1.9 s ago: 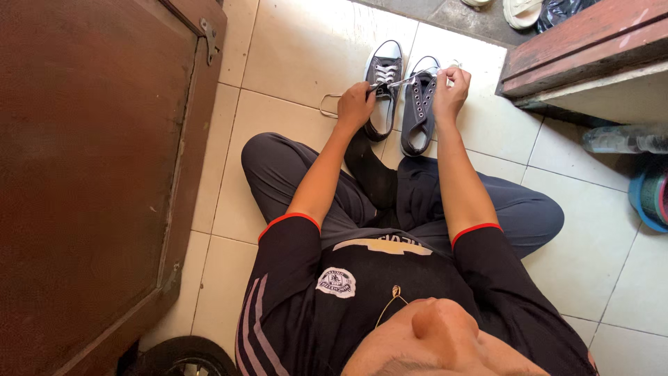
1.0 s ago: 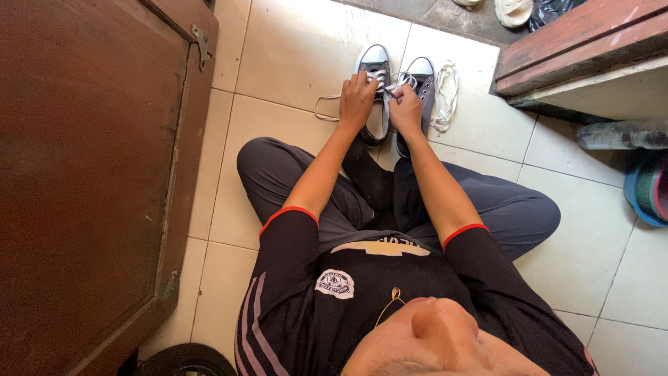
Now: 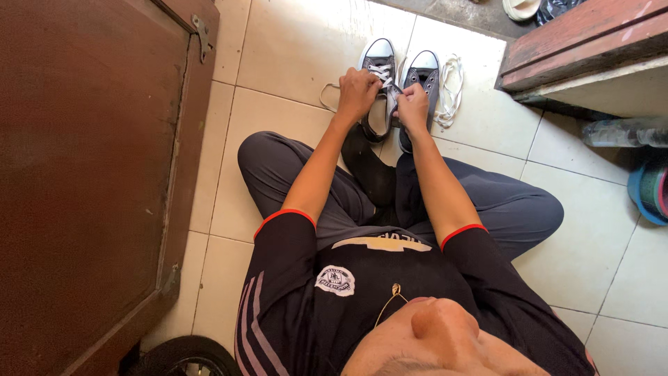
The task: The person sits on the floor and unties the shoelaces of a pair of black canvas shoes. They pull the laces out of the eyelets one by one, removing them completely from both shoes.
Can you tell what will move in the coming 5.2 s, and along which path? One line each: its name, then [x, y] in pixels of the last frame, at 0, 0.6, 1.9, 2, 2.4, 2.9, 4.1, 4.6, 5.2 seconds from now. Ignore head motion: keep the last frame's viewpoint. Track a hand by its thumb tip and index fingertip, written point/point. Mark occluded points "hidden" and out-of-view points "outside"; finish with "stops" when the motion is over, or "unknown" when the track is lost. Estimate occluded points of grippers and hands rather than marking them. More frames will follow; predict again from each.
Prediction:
left hand: [379, 84]/[379, 85] [364, 62]/[365, 72] [368, 90]/[366, 88] [367, 90]/[365, 88] [369, 89]/[366, 87] [368, 88]/[364, 89] [371, 90]/[379, 70] [378, 93]/[379, 82] [389, 90]/[382, 86]
right hand: [398, 96]/[401, 95] [399, 95]/[403, 95] [382, 88]/[385, 86] [398, 79]/[401, 79] [383, 85]/[383, 78] [430, 68]/[433, 70] [394, 89]/[401, 82] [398, 90]/[404, 96] [399, 92]/[402, 99]

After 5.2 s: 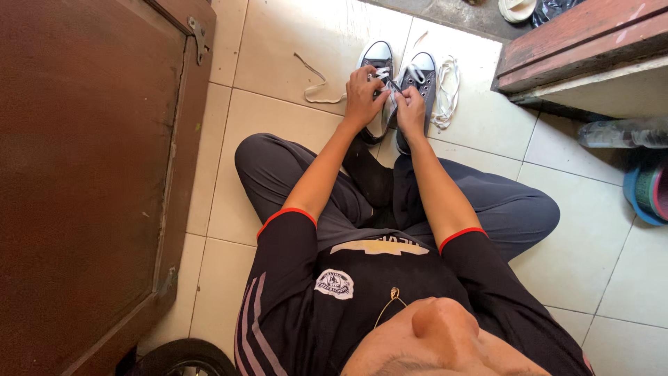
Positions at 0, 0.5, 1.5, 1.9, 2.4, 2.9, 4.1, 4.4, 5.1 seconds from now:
white shoelace: [383, 77] [378, 76] [370, 75] [359, 82] [373, 78] [382, 76] [375, 74] [377, 72] [392, 75]
left hand: [387, 93]/[380, 89] [371, 91]/[372, 91] [353, 63]/[348, 73] [339, 66]/[326, 71] [370, 94]/[363, 90] [368, 89]/[364, 89] stops
right hand: [397, 94]/[401, 101] [398, 92]/[400, 100] [400, 92]/[402, 99] [400, 91]/[403, 96] [380, 90]/[379, 79] [411, 76]/[412, 69] [377, 89]/[378, 80] [386, 81]/[387, 81] [465, 49]/[461, 48]

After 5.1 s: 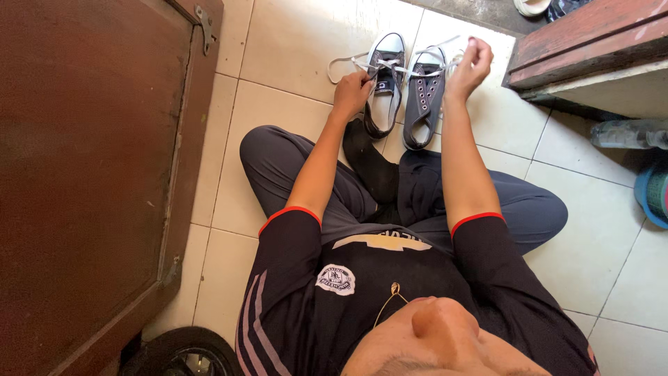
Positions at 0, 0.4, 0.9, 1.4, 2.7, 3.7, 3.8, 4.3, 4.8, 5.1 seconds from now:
white shoelace: [399, 68] [394, 66] [391, 69] [386, 69] [368, 71] [352, 72] [355, 71] [351, 72] [368, 70] [356, 70]
left hand: [373, 82]/[368, 81] [384, 78]/[386, 62] [384, 78]/[380, 76] [378, 71]/[376, 71] [352, 76]/[351, 81] [376, 92]/[368, 87] [370, 90]/[365, 88] stops
right hand: [474, 43]/[470, 42] [392, 85]/[404, 76] [402, 83]/[409, 88] [404, 81]/[410, 85] [404, 82]/[410, 87] [390, 77]/[393, 72] [394, 69]/[398, 66] [381, 81]/[386, 74] [432, 64]/[436, 50] [381, 82]/[384, 71]

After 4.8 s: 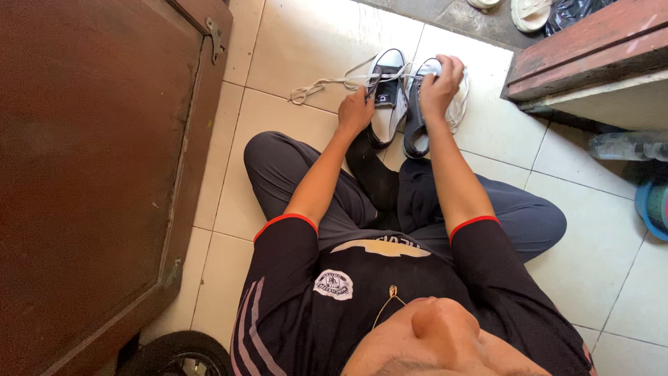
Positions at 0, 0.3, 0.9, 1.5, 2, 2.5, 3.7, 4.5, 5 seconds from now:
white shoelace: [371, 78] [358, 79] [374, 77] [380, 76] [375, 77] [364, 69] [353, 83] [351, 79] [346, 78]
left hand: [370, 99]/[365, 96] [371, 98]/[366, 94] [369, 97]/[364, 93] [370, 98]/[364, 96] [368, 80]/[364, 70] [350, 59]/[346, 65] [372, 81]/[371, 76] [376, 68]/[374, 66] [371, 67]/[367, 70]
right hand: [433, 73]/[437, 60] [383, 90]/[386, 79] [415, 74]/[419, 54] [439, 44]/[437, 50] [398, 94]/[408, 99] [402, 99]/[406, 105] stops

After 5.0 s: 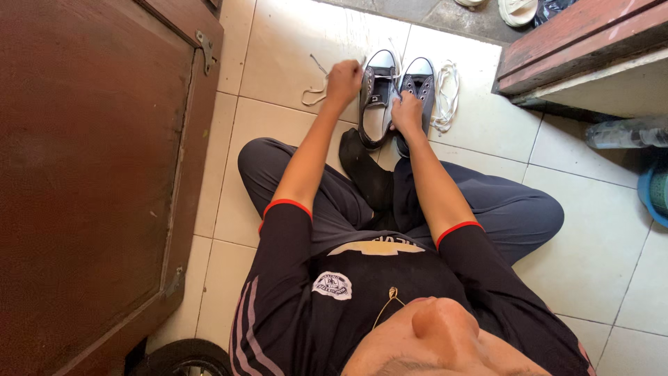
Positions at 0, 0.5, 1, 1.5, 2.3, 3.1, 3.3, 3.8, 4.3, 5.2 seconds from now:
white shoelace: [336, 80] [335, 28] [343, 68] [344, 76] [336, 80] stops
white shoelace: [446, 97] [446, 97] [446, 97] [446, 97] [451, 106] [457, 113] [452, 117] [444, 124] [438, 128] [446, 129]
left hand: [361, 69]/[357, 71] [332, 17]/[323, 23] [354, 75]/[349, 76] [348, 90]/[347, 83] [425, 108]/[427, 113] [446, 130]/[454, 119] [441, 118]/[451, 106] [448, 93]/[449, 97] [433, 119]/[435, 113] [401, 80]/[396, 76]
right hand: [395, 97]/[397, 105] [396, 96]/[399, 102] [391, 102]/[396, 102] [449, 106]/[449, 104] [459, 101]/[457, 103] [476, 94]/[468, 87] [478, 96]/[477, 92] [469, 92]/[455, 92] [441, 80]/[436, 79] [415, 80]/[413, 82]

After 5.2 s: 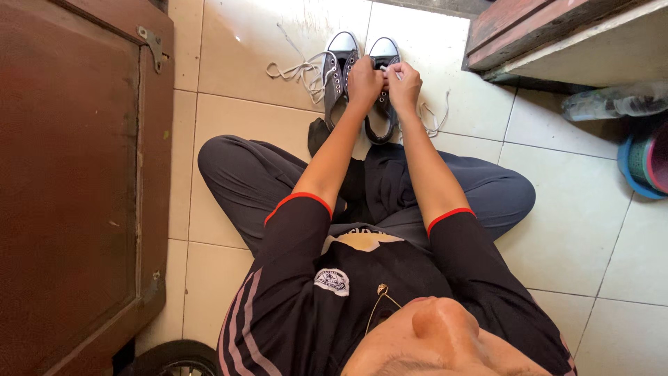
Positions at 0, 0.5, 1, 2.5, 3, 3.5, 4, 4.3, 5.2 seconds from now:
white shoelace: [423, 117] [425, 119] [426, 118] [401, 77] [412, 75] [383, 70] [343, 87] [339, 95] [334, 93]
left hand: [375, 70]/[370, 66] [370, 74]/[370, 66] [371, 72]/[372, 67] outside/[291, 6] [399, 71]/[395, 82] [300, 88]/[296, 93] [388, 79]/[392, 76] [377, 65]/[374, 66] [391, 71]/[389, 70]
right hand: [389, 69]/[387, 72] [381, 69]/[380, 68] [382, 66]/[381, 63] [435, 84]/[432, 80] [430, 69]/[425, 61] [490, 46]/[483, 45] [393, 82]/[393, 78] [398, 71]/[403, 67] [403, 72]/[403, 69]

